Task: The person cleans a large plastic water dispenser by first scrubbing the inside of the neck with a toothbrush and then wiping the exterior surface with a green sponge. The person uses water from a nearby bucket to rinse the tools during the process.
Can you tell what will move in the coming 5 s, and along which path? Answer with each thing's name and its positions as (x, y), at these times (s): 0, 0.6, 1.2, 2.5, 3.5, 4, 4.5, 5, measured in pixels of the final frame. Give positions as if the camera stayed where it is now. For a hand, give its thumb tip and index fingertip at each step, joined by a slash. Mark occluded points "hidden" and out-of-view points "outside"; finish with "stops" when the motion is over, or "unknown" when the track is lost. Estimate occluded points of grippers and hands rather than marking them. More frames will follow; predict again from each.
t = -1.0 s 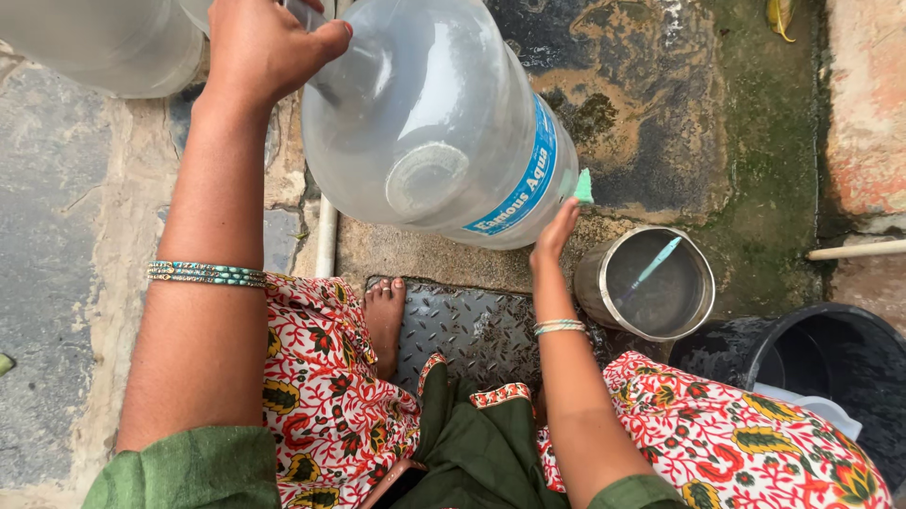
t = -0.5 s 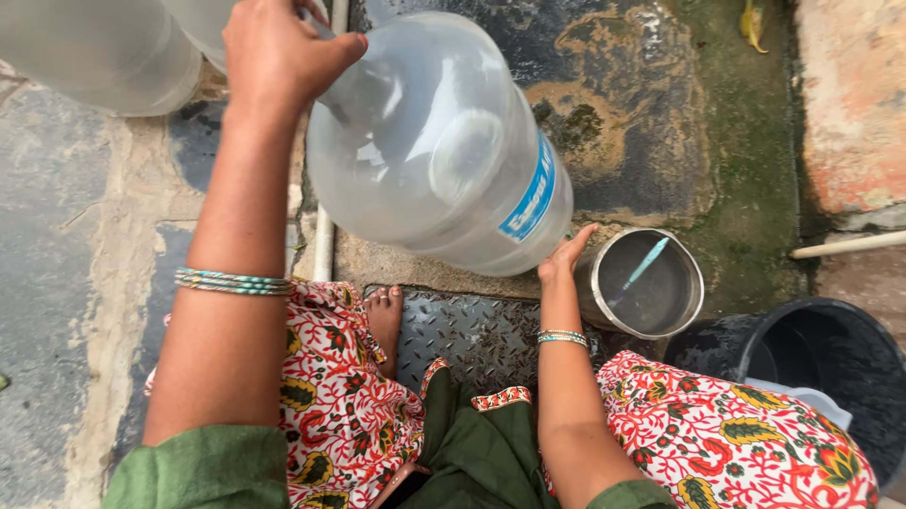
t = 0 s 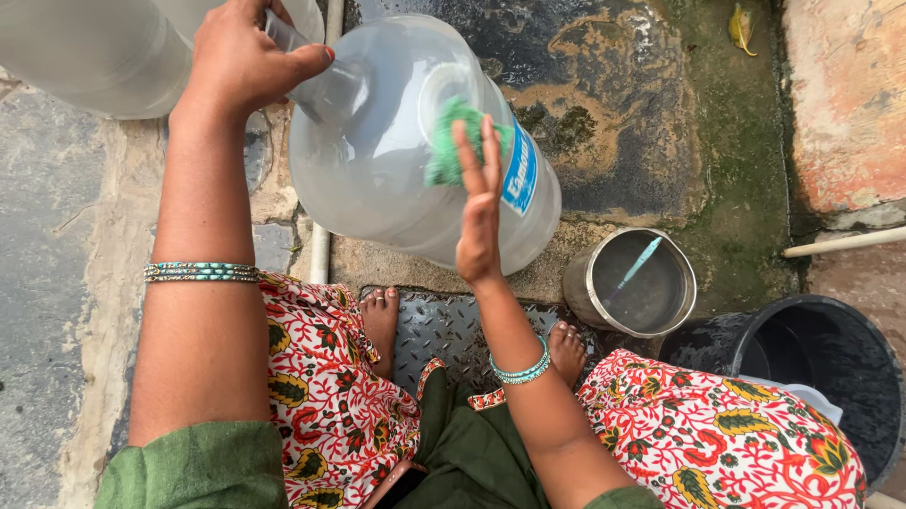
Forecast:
large clear plastic water jug with blue label: (422, 141) (425, 149) (427, 147) (449, 143) (455, 149) (469, 152) (478, 151) (495, 140)
green sponge: (462, 144) (560, 218) (525, 141) (470, 150) (526, 134) (546, 73) (550, 96) (525, 181)
left hand: (363, 32)/outside (359, 45)/(304, 8) (370, 50)/(312, 9) (412, 40)/(369, 2) (424, 63)/(405, 36) (435, 70)/(420, 43) (482, 88)/(458, 58) (536, 117)/(530, 69)
right hand: (486, 182)/(461, 102) (605, 195)/(552, 198) (540, 161)/(530, 100) (455, 171)/(461, 122) (533, 165)/(519, 134) (552, 81)/(545, 63) (517, 133)/(511, 108) (458, 211)/(501, 160)

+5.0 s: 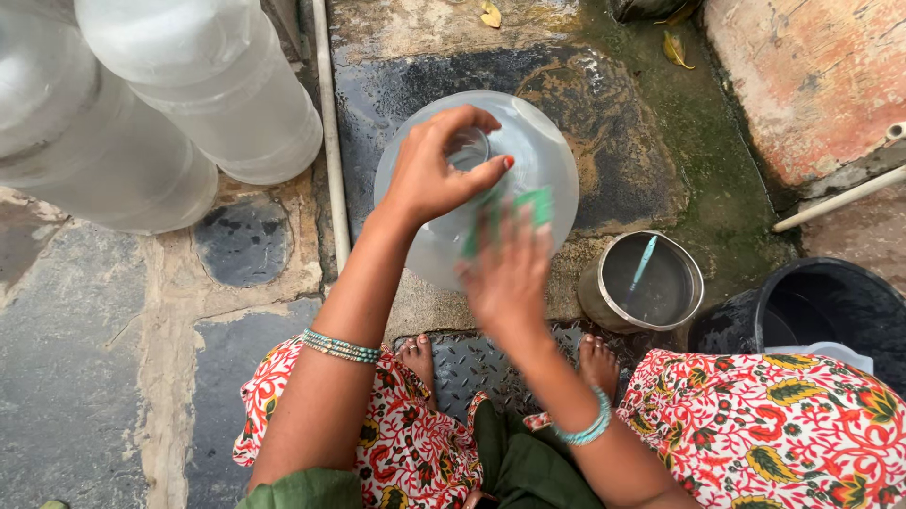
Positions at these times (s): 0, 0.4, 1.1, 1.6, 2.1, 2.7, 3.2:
large clear plastic water jug with blue label: (476, 191) (504, 189) (486, 187) (474, 189) (471, 218) (451, 223) (449, 210)
green sponge: (510, 219) (432, 142) (578, 178) (558, 214) (511, 235) (560, 219) (530, 208)
left hand: (506, 165)/(491, 128) (546, 182)/(529, 136) (518, 164)/(507, 127) (508, 129)/(489, 104) (420, 129)/(410, 103) (362, 117)/(353, 123) (352, 117)/(339, 124)
right hand: (457, 258)/(485, 206) (361, 190)/(404, 113) (598, 204)/(583, 156) (558, 244)/(570, 187) (508, 262)/(516, 202) (566, 205)/(561, 203) (529, 211)/(541, 177)

